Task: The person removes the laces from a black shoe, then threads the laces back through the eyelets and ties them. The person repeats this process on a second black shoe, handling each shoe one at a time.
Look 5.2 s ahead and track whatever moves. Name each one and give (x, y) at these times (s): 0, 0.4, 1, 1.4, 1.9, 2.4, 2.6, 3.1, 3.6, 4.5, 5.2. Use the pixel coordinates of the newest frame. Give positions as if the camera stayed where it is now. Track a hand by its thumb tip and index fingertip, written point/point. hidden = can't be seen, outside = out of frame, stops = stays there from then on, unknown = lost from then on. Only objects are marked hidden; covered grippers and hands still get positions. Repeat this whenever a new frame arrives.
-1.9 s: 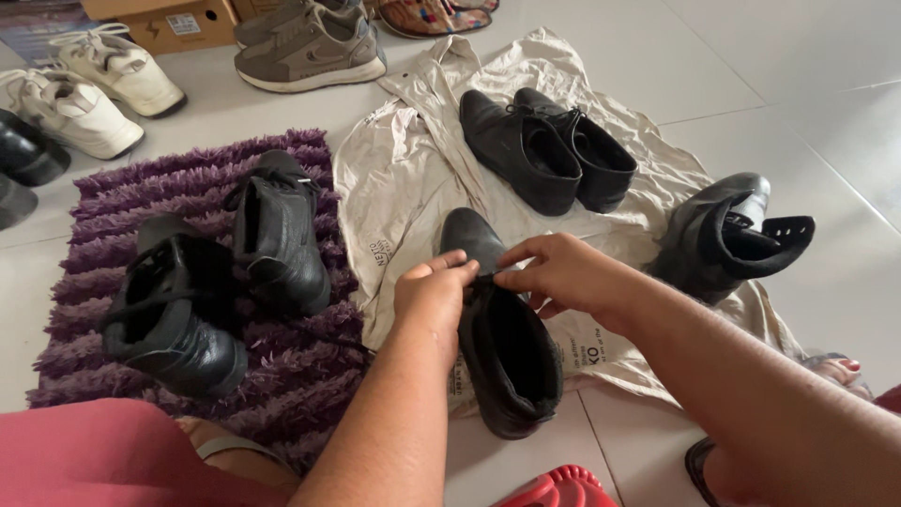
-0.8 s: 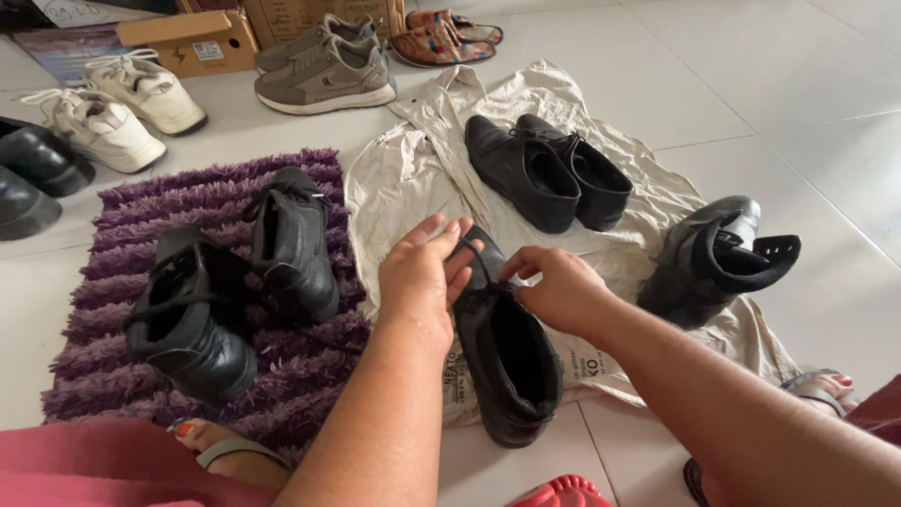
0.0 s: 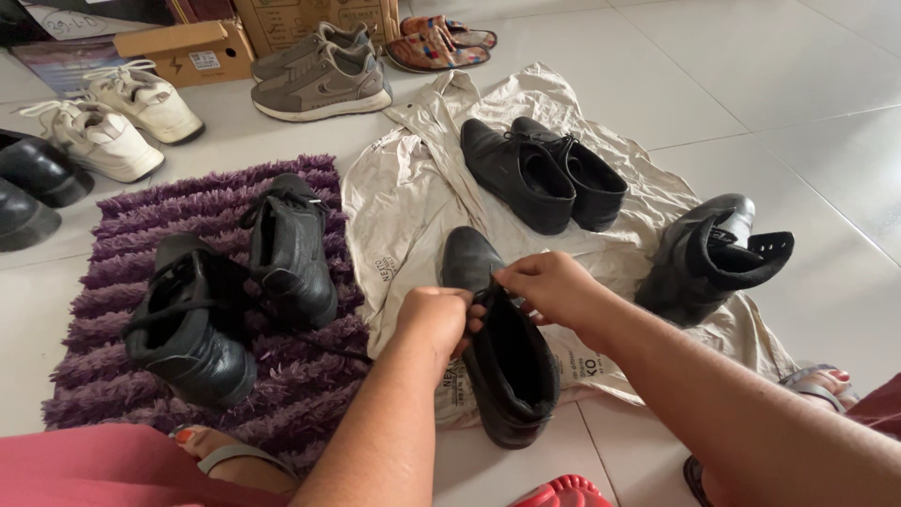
black shoelace: (487, 292) (497, 286) (515, 268) (514, 262) (503, 264) (500, 286) (493, 284) (495, 279) (498, 279) (510, 294) (489, 294)
left hand: (468, 297)/(482, 299) (505, 308)/(487, 297) (505, 311)/(488, 298) (506, 310)/(486, 296) (505, 309)/(483, 295) (486, 301)/(478, 301) (450, 282)/(441, 259) (485, 297)/(489, 288) (493, 304)/(500, 272) (486, 298)/(487, 296) (470, 292)/(472, 301)
right hand: (500, 280)/(497, 289) (502, 277)/(503, 279) (551, 221)/(550, 227) (543, 209)/(540, 212) (553, 212)/(541, 210) (524, 266)/(514, 273) (526, 266)/(515, 275) (513, 295)/(491, 279) (513, 286)/(504, 270) (544, 280)/(538, 285) (507, 304)/(500, 294)

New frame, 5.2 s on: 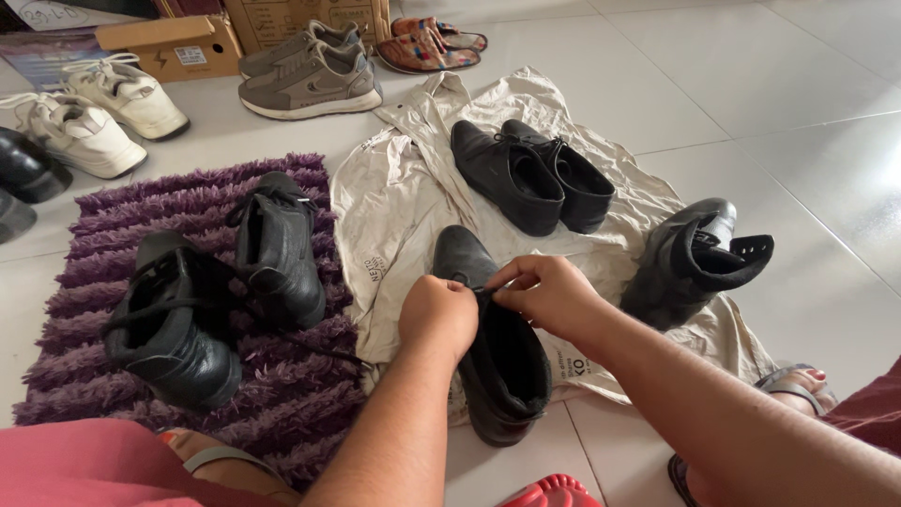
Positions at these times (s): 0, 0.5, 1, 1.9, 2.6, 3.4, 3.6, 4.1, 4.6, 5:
black leather ankle shoe: (496, 339) (495, 339) (497, 339) (496, 339) (495, 339) (489, 344) (487, 342) (494, 338) (497, 284) (493, 327)
black shoelace: (481, 290) (480, 287) (480, 288) (504, 284) (545, 280) (485, 292) (463, 290) (457, 286) (476, 257) (486, 302)
left hand: (463, 288)/(465, 297) (482, 289)/(459, 273) (459, 290)/(448, 282) (477, 289)/(484, 304) (470, 286)/(453, 276) (467, 287)/(457, 295) (428, 263)/(428, 271) (413, 254)/(407, 278) (429, 239)/(412, 241) (460, 245)/(452, 263)
right hand: (499, 300)/(492, 291) (498, 304)/(501, 293) (504, 292)/(509, 287) (534, 275)/(528, 268) (629, 240)/(623, 237) (518, 281)/(511, 286) (496, 297)/(500, 298) (514, 321)/(522, 299) (516, 305)/(536, 300) (512, 308)/(496, 336)

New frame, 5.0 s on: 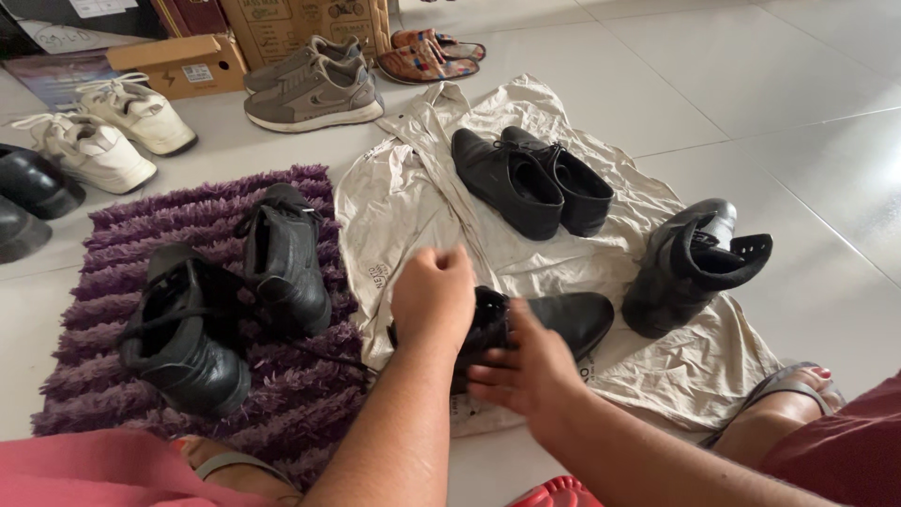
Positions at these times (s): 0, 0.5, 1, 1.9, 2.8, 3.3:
black shoelace: (487, 307) (510, 322) (514, 323) (516, 333) (512, 324) (512, 325)
left hand: (460, 252)/(452, 269) (495, 299)/(481, 299) (485, 274)/(495, 289) (486, 298)/(494, 314) (490, 291)/(503, 310) (473, 283)/(486, 298)
right hand: (514, 313)/(498, 342) (568, 305)/(554, 318) (562, 322)/(550, 334) (560, 287)/(544, 314) (510, 320)/(516, 330) (531, 320)/(540, 326)

